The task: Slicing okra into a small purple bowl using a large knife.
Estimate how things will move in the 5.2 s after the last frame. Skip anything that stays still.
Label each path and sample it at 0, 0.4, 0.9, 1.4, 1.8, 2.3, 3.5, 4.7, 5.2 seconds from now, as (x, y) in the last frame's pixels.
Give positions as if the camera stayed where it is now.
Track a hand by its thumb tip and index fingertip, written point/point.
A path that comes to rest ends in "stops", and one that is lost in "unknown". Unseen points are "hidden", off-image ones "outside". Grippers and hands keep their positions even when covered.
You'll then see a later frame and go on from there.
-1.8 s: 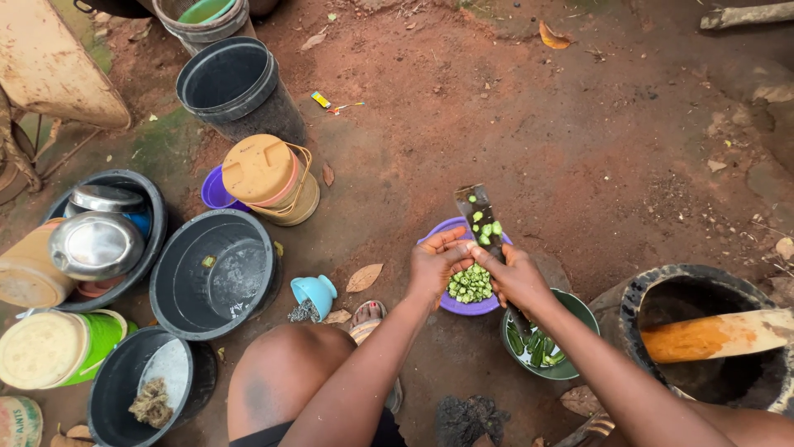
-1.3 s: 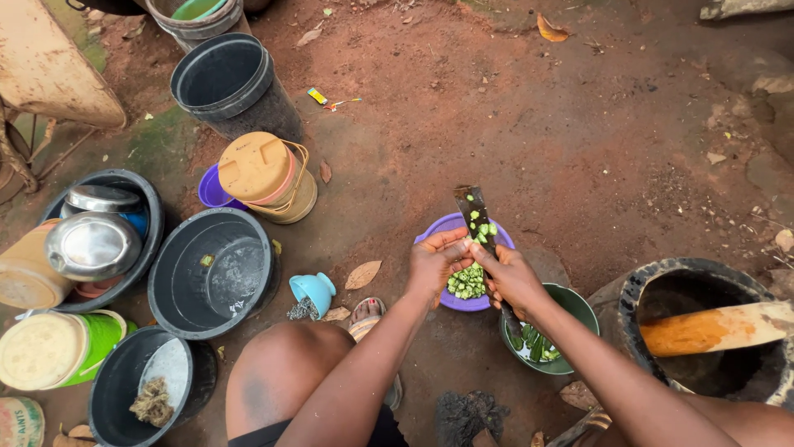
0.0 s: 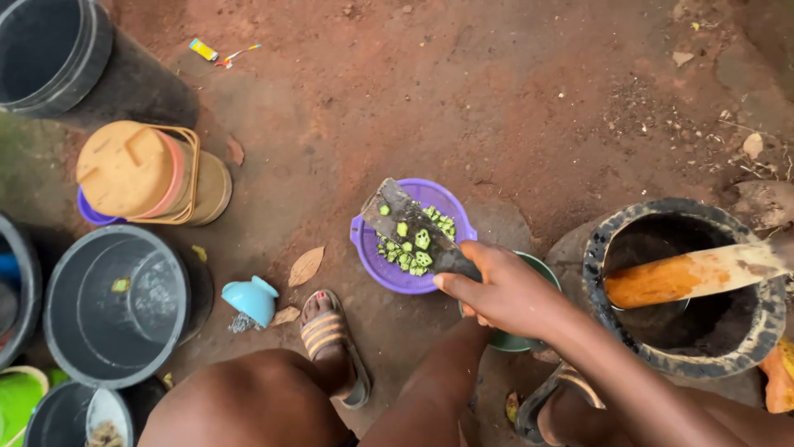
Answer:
large knife: (428, 241) (425, 209) (440, 231) (442, 243) (461, 216) (453, 214) (437, 221) (473, 184) (460, 215)
thick okra pod: hidden hidden hidden hidden hidden (411, 229) (422, 226) (465, 251) (418, 225)
left hand: (496, 294)/(491, 284) (509, 278)/(503, 272) (433, 295)/(442, 285) (459, 293)/(446, 288) (519, 310)/(499, 293) (409, 237)/(414, 212) (408, 231)/(422, 213) (452, 245)/(471, 240) (406, 226)/(422, 212)
right hand: (438, 253)/(456, 248) (438, 248)/(453, 248) (443, 258)/(448, 255) (445, 284)/(459, 283) (462, 255)/(472, 254) (452, 243)/(450, 233) (415, 243)/(433, 247) (451, 205)/(469, 216) (443, 237)/(456, 234)

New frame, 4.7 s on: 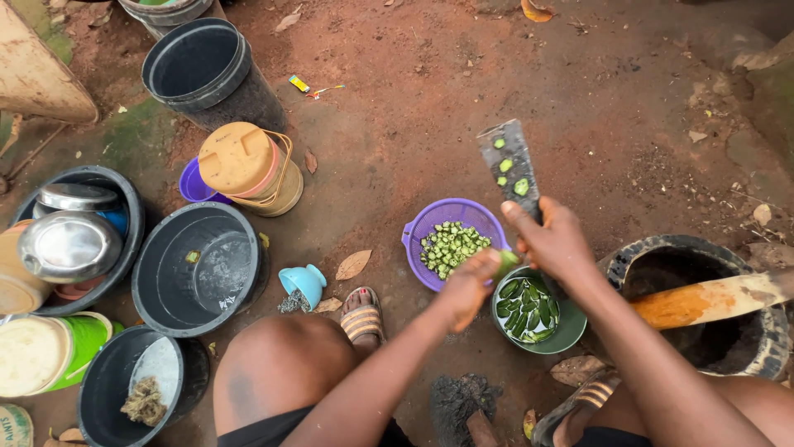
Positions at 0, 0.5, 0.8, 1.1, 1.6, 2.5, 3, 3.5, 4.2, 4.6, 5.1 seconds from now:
large knife: (524, 196) (507, 225) (502, 225) (499, 223) (497, 230) (488, 235) (490, 238) (489, 229) (487, 233) (483, 234) (490, 226)
thick okra pod: (504, 262) (469, 233) (473, 229) (481, 234) (479, 234) (474, 234) (478, 238) (473, 239) (472, 234) stops
left hand: (494, 254)/(509, 256) (460, 231)/(473, 225) (466, 229)/(477, 221) (471, 236)/(484, 228) (471, 236)/(482, 230) (466, 236)/(472, 233) (472, 237)/(477, 236) (464, 242)/(474, 235) (463, 235)/(471, 228) (465, 236)/(472, 233) (462, 236)/(474, 226)
right hand: (505, 208)/(516, 223) (492, 239)/(501, 241) (485, 240)/(494, 243) (481, 241)/(491, 243) (481, 242)/(483, 247) (474, 239)/(486, 263) (480, 240)/(487, 260) (470, 246)/(481, 250) (473, 241)/(480, 256) (473, 241)/(476, 254) (470, 240)/(480, 243)

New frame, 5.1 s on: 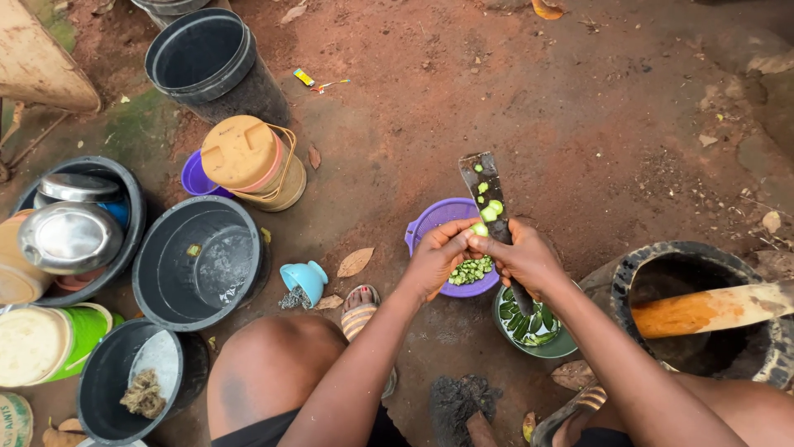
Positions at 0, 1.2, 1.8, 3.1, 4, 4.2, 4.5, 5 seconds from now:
right hand: (475, 237)/(485, 240) (477, 238)/(480, 241) (474, 236)/(489, 246) (476, 236)/(484, 248) (480, 237)/(486, 254) (478, 239)/(488, 247) (476, 242)/(484, 246) (479, 236)/(481, 257)

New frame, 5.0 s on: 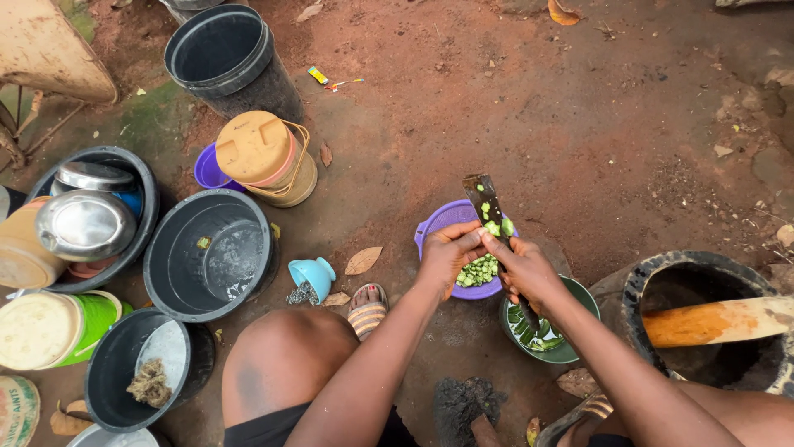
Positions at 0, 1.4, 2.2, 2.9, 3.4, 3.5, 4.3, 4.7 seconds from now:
left hand: (477, 232)/(483, 224) (477, 233)/(484, 225) (476, 232)/(478, 222) (475, 231)/(476, 220) (476, 230)/(478, 221) (475, 230)/(476, 221) (469, 223)/(467, 215) (468, 223)/(464, 214)
right hand: (489, 237)/(490, 257) (486, 238)/(494, 245) (485, 238)/(495, 250) (490, 237)/(495, 255) (489, 236)/(491, 251) (488, 235)/(490, 253) (485, 245)/(497, 244) (488, 243)/(498, 241)

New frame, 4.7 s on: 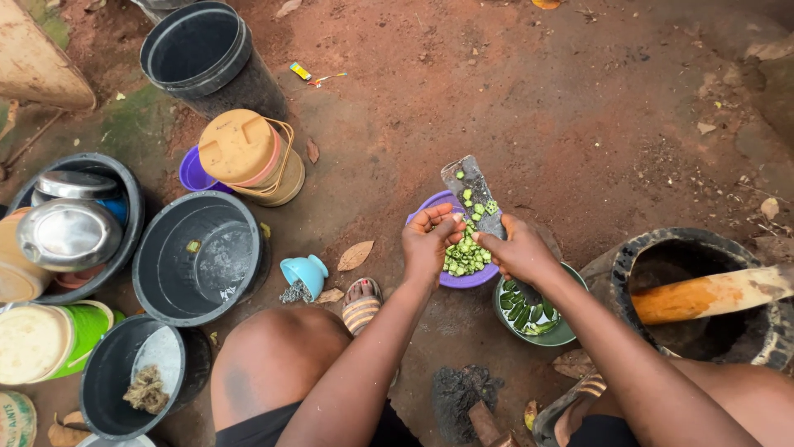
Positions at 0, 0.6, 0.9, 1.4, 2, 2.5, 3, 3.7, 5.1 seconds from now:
large knife: (488, 219) (487, 212) (488, 212) (476, 210) (473, 218) (473, 212) (506, 208) (506, 204) (497, 211)
okra pod: hidden hidden hidden hidden hidden hidden (460, 221) (486, 223) (483, 215)
left hand: (455, 217)/(451, 207) (437, 217)/(439, 207) (440, 221)/(439, 211) (520, 273)/(505, 265) (537, 231)/(522, 233) (488, 261)/(480, 264) (456, 224)/(460, 211) (473, 222)/(482, 211) (473, 215)/(476, 205)
right hand: (475, 236)/(486, 233) (475, 232)/(486, 234) (476, 234)/(487, 237) (472, 239)/(480, 238) (474, 251)/(484, 242) (472, 248)/(485, 239) (494, 233)/(499, 235) (483, 229)/(491, 229) (484, 225)/(491, 239)

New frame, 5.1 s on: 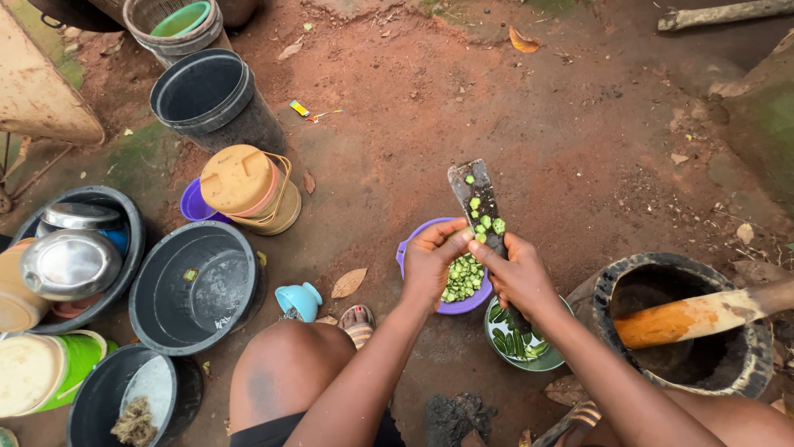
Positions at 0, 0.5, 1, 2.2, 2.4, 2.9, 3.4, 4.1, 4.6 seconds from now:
large knife: (488, 232) (496, 232) (521, 214) (490, 238) (485, 241) (490, 232) (481, 242) (481, 241) (486, 234)
okra pod: (475, 237) (465, 235) (511, 274) (477, 244) (472, 242) (474, 243) (470, 242) stops
left hand: (465, 237)/(468, 228) (450, 231)/(462, 225) (507, 270)/(517, 265) (465, 244)/(471, 236) (460, 245)/(462, 236) (460, 245)/(467, 234) (458, 244)/(463, 236) stops
right hand: (476, 246)/(483, 259) (481, 243)/(489, 255) (509, 225)/(517, 239) (476, 250)/(480, 257) (474, 251)/(478, 265) (470, 248)/(481, 252) (470, 251)/(475, 263) (468, 252)/(477, 263) (468, 249)/(483, 257)

